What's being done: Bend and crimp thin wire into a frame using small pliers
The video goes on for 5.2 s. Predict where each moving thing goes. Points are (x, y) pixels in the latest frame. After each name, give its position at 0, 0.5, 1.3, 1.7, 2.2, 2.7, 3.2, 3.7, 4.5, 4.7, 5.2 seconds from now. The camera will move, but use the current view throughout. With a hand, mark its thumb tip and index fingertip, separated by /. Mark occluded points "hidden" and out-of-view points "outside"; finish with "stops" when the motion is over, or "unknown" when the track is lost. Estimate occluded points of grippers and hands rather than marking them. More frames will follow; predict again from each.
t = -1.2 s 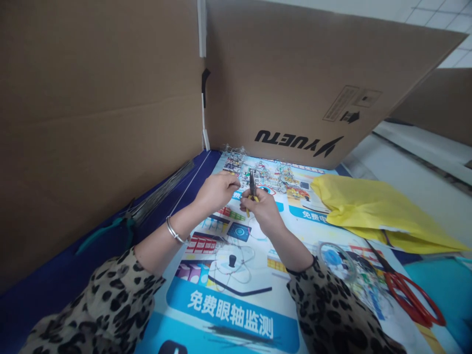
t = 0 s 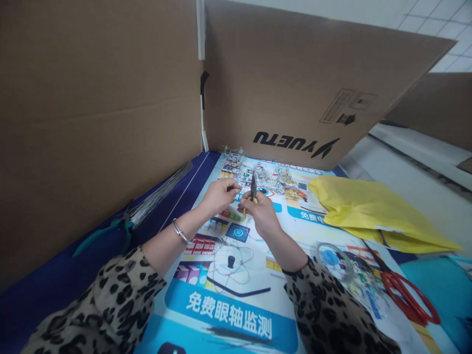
yellow-handled small pliers: (254, 190) (253, 189) (285, 214) (285, 212) (284, 212) (283, 211) (283, 211) (279, 215) (263, 235) (260, 228) (252, 204)
short straight wire piece: hidden hidden hidden hidden hidden hidden (268, 324) (259, 283) (248, 238) (245, 225) (243, 198)
left hand: (238, 191)/(239, 193) (235, 198)/(236, 199) (240, 218)/(240, 220) outside outside outside (254, 326)/(267, 330) (256, 285)/(257, 293) (233, 248)/(236, 251) (238, 234)/(239, 235) (240, 210)/(243, 209)
right hand: (241, 199)/(246, 198) (245, 201)/(248, 200) (275, 219)/(276, 219) (273, 217)/(275, 219) (272, 218)/(274, 218) (272, 219)/(274, 218) (272, 218)/(274, 218) (268, 224)/(269, 224) (260, 244)/(258, 247) (259, 235)/(256, 238) (255, 212)/(250, 212)

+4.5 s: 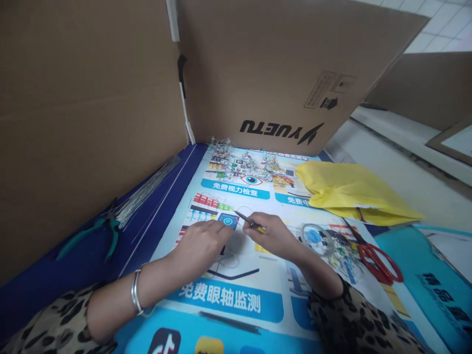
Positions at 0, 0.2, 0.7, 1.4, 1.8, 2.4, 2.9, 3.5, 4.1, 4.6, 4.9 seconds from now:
yellow-handled small pliers: (249, 221) (247, 215) (239, 193) (238, 197) (238, 197) (237, 196) (240, 191) (244, 186) stops
short straight wire piece: (235, 225) (232, 213) (231, 187) (230, 191) (229, 191) (229, 191) (229, 192) (230, 192) stops
left hand: (221, 236)/(225, 238) (225, 222)/(227, 223) (228, 199)/(231, 198) (225, 203)/(227, 203) (224, 202)/(227, 203) (222, 201)/(224, 202) (223, 193)/(229, 195) (233, 191)/(229, 192) (233, 192)/(229, 193) (234, 195)/(231, 197) (235, 197)/(231, 199)
right hand: (247, 230)/(245, 233) (246, 222)/(244, 225) (243, 201)/(238, 201) (242, 201)/(238, 202) (241, 201)/(236, 201) (240, 201)/(234, 200) (237, 199)/(234, 196) (232, 197)/(236, 193) stops

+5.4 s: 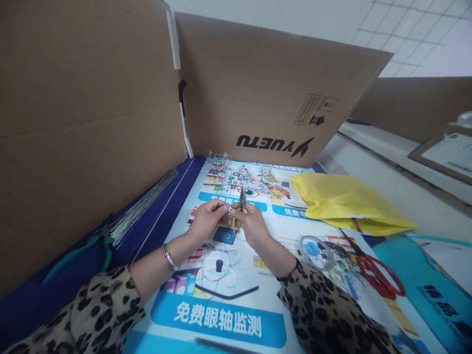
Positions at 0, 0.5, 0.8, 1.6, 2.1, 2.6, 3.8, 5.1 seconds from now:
yellow-handled small pliers: (243, 202) (239, 203) (239, 203) (259, 221) (260, 228) (243, 258) (233, 275) (233, 274)
thin wire frame: (230, 211) (227, 213) (227, 213) (204, 212) (198, 217) (219, 257) (217, 269) (219, 267)
left hand: (230, 207)/(228, 211) (227, 209)/(225, 213) (227, 209)/(224, 213) (200, 205)/(197, 210) (195, 206)/(193, 211) (211, 244)/(209, 253) (219, 257)/(210, 261) (216, 255)/(210, 258)
right hand: (230, 210)/(234, 207) (228, 212)/(231, 210) (227, 212)/(231, 211) (256, 225)/(256, 220) (256, 231)/(257, 226) (248, 255)/(242, 249) (241, 265)/(233, 262) (242, 270)/(236, 266)

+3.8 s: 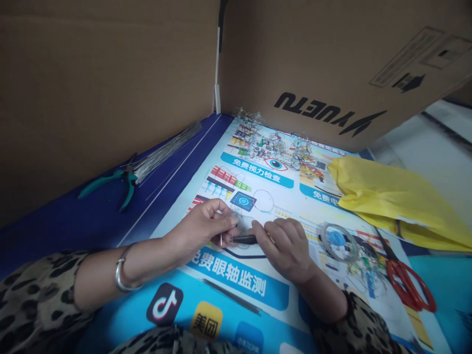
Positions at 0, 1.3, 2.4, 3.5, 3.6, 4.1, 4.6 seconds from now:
yellow-handled small pliers: (249, 239) (249, 238) (249, 237) (239, 242) stops
left hand: (240, 219)/(229, 220) (237, 216)/(229, 217) (232, 212)/(228, 225) (235, 212)/(225, 224) (234, 212)/(224, 224) stops
right hand: (258, 232)/(251, 228) (259, 237)/(253, 231) (251, 240)/(252, 238) (253, 238)/(246, 229) (253, 238)/(246, 229) (252, 238)/(245, 230) (251, 245)/(244, 235)

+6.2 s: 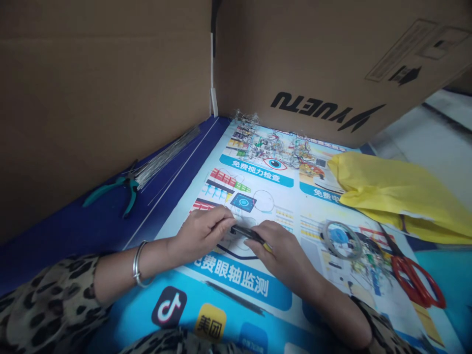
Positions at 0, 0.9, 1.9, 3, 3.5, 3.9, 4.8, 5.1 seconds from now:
yellow-handled small pliers: (250, 234) (269, 217) (256, 218) stops
thin wire frame: (235, 223) (228, 206) (233, 210) (238, 219) (237, 220) stops
left hand: (232, 220)/(231, 229) (223, 204)/(223, 199) (229, 206)/(226, 212) (234, 216)/(231, 214) (234, 217)/(229, 217) (237, 215)/(228, 214) (237, 216)/(227, 215) (238, 219)/(227, 213)
right hand: (248, 241)/(249, 239) (271, 222)/(270, 214) (262, 220)/(261, 212) (259, 220)/(259, 215) (262, 222)/(261, 215) (264, 221)/(263, 215) (272, 222)/(264, 214) (271, 221)/(266, 214)

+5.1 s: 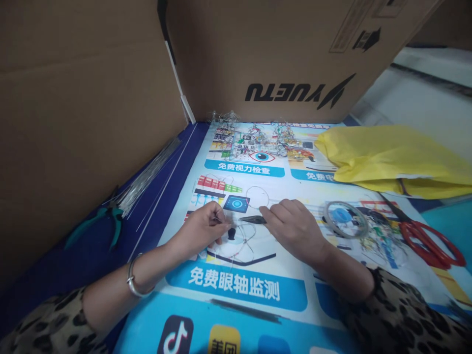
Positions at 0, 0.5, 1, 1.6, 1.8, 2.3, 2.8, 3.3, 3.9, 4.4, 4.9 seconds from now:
yellow-handled small pliers: (256, 219) (256, 220) (253, 222) (253, 221) (253, 223) (254, 223) (255, 219) (256, 221) (247, 226) stops
right hand: (268, 218)/(261, 211) (267, 218)/(261, 211) (266, 219)/(260, 211) (264, 220)/(258, 211) (265, 220)/(258, 212) (266, 220)/(260, 213) (261, 220)/(259, 213) (261, 222)/(259, 213) (258, 225)/(251, 216) stops

